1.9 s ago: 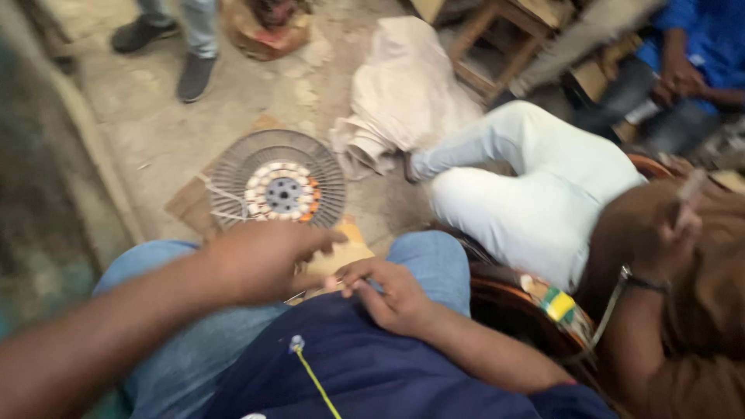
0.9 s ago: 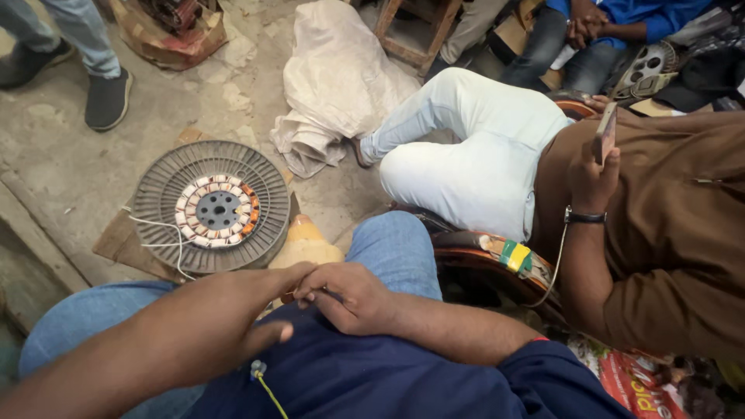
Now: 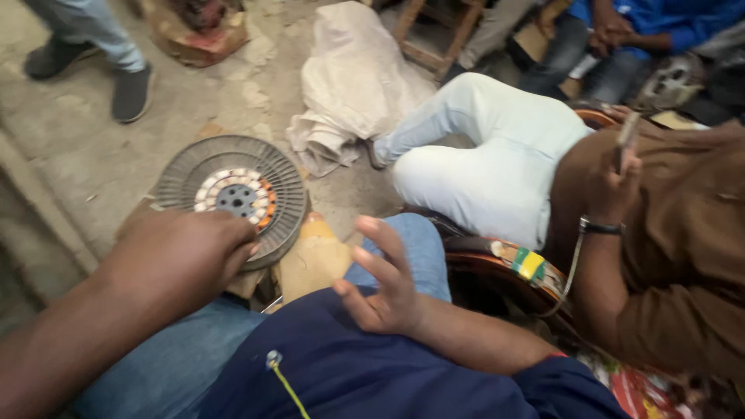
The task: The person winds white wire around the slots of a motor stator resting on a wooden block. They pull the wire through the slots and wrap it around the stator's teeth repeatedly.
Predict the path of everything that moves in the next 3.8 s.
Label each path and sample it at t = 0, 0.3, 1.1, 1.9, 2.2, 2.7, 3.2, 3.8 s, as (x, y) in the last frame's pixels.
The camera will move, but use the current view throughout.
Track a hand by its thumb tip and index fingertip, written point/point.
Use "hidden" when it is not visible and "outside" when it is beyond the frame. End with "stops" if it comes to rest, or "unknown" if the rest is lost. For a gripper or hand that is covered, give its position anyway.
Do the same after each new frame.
white wire: (156, 200) (160, 210) (189, 217) hidden hidden (199, 232) (224, 247) (222, 256)
left hand: (250, 256)/(236, 253) (265, 262)/(255, 253) (284, 284)/(265, 271) (241, 250)/(238, 228) (230, 232)/(219, 222) (248, 285)/(239, 271) (270, 315)/(270, 293) (275, 335)/(280, 314)
right hand: (335, 281)/(346, 246) (330, 292)/(352, 249) (333, 277)/(326, 270) (327, 270)/(318, 254) (365, 258)/(311, 245) (305, 282)/(287, 263) (303, 290)/(298, 282) (315, 282)/(306, 279)

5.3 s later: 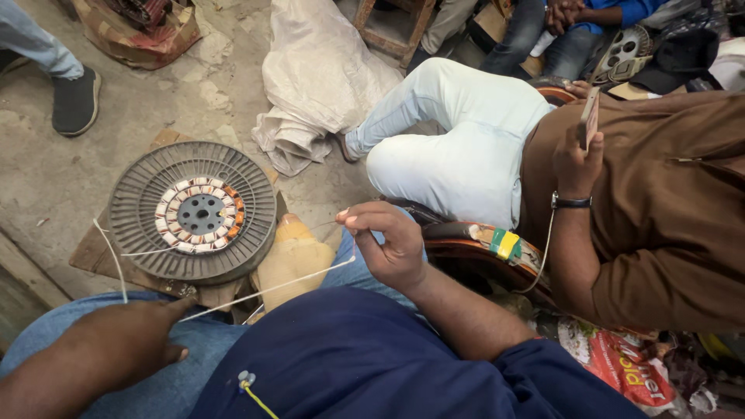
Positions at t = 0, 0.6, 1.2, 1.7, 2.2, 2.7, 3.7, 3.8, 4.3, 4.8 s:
white wire: (250, 297) (275, 259) (238, 269) (257, 290) (277, 296) (276, 292) (292, 250) stops
left hand: (184, 356)/(190, 299) (205, 360)/(220, 296) (151, 311)/(134, 303) (154, 303)/(126, 289) (195, 319)/(185, 263) (201, 270)/(236, 242) (204, 266)/(224, 247) (205, 263)/(224, 246) (211, 259)/(212, 231) (216, 261)/(206, 258)
right hand: (352, 224)/(352, 222) (390, 187)/(390, 182) (344, 214)/(336, 208) (366, 257)/(363, 252) (359, 263)/(353, 260) (359, 258)/(355, 254) (330, 250)/(326, 246) (339, 244)/(335, 240) (341, 252)/(339, 251) (345, 251)/(343, 248)

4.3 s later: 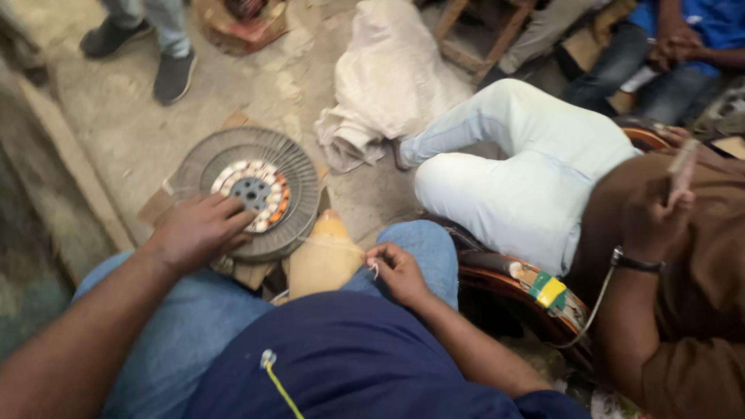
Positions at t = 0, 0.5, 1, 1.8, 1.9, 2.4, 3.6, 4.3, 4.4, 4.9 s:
white wire: (326, 243) (327, 244) (329, 245) (329, 245) (330, 246) (316, 243) (269, 267) (306, 225) (309, 224) (313, 206)
left hand: (250, 240)/(256, 214) (253, 243)/(246, 238) (264, 266)/(273, 255) (251, 270)/(259, 260) (248, 270)/(257, 261) (243, 268)/(274, 256) (269, 272)/(268, 271) (275, 231)/(272, 233) (281, 232)/(279, 235) (299, 215)/(298, 216)
right hand: (372, 259)/(370, 258) (376, 260)/(375, 255) (375, 260)/(374, 256) (379, 258)/(378, 255) (380, 257)/(380, 253) (355, 239)/(354, 237) (294, 225)/(290, 224) (289, 209)/(286, 204) (290, 207)/(289, 203) (301, 191)/(296, 183)

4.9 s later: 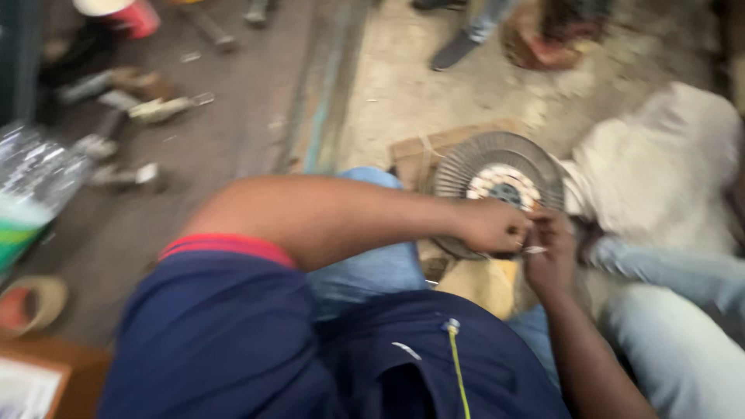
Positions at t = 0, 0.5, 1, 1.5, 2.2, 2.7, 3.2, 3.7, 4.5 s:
white wire: (533, 247) (534, 240) (495, 231) (490, 256) (496, 255) (497, 243) (485, 249) stops
left hand: (519, 246)/(514, 245) (526, 246)/(524, 240) (508, 249)/(519, 239) (482, 264)/(489, 252) (453, 259)/(474, 259) (456, 255)/(472, 252) stops
right hand: (529, 225)/(531, 216) (519, 230)/(523, 212) (500, 246)/(503, 226) (491, 257)/(491, 236) (476, 302)/(470, 264) (542, 253)/(549, 244) (485, 256)/(497, 242) (482, 277)/(486, 264) (488, 248)/(499, 243)

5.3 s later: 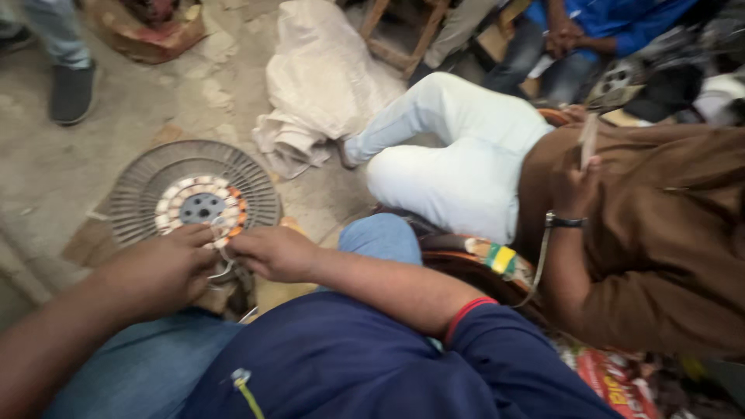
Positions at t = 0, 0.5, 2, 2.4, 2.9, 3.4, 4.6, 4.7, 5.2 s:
white wire: (222, 254) (223, 255) (235, 283) (226, 237) (226, 241) (221, 239) (235, 242) (236, 243) (224, 254)
left hand: (204, 282)/(217, 259) (215, 282)/(229, 261) (217, 289)/(220, 277) (212, 286)/(218, 279) (207, 287)/(212, 281) (207, 287)/(221, 273) (214, 285)/(227, 272) (214, 285)/(228, 270) (214, 282)/(205, 279)
right hand: (237, 266)/(230, 256) (245, 281)/(233, 271) (289, 306)/(276, 298) (268, 236)/(261, 225) (247, 248)/(242, 236) (238, 271)/(229, 259) (249, 263)/(241, 256) (250, 265)/(238, 257) (245, 275)/(235, 267)

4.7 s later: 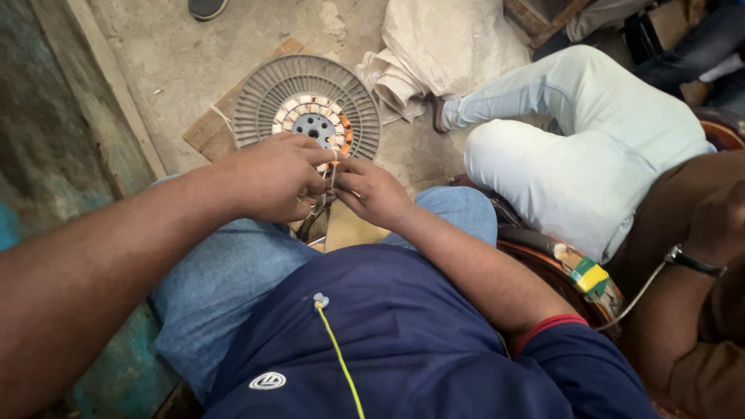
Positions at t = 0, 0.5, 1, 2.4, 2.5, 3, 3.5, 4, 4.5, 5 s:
white wire: (334, 172) (319, 180) (316, 180) (327, 161) (326, 162) (381, 198) (386, 219) (334, 174) (343, 157) (344, 121)
left hand: (307, 205)/(322, 196) (304, 203)/(298, 197) (302, 190)/(299, 190) (318, 180)/(299, 181) (317, 179)/(304, 184) (316, 176)/(305, 185) (324, 161)/(321, 174) (362, 151)/(360, 152) (352, 139)/(357, 130) (280, 171)/(301, 150)
right hand: (339, 198)/(331, 187) (331, 206)/(325, 195) (335, 206)/(322, 192) (362, 204)/(354, 194) (376, 211)/(370, 200) (512, 282)/(506, 269) (534, 332)/(530, 314) (341, 208)/(339, 198) (336, 179)/(344, 171) (326, 157)/(326, 144)

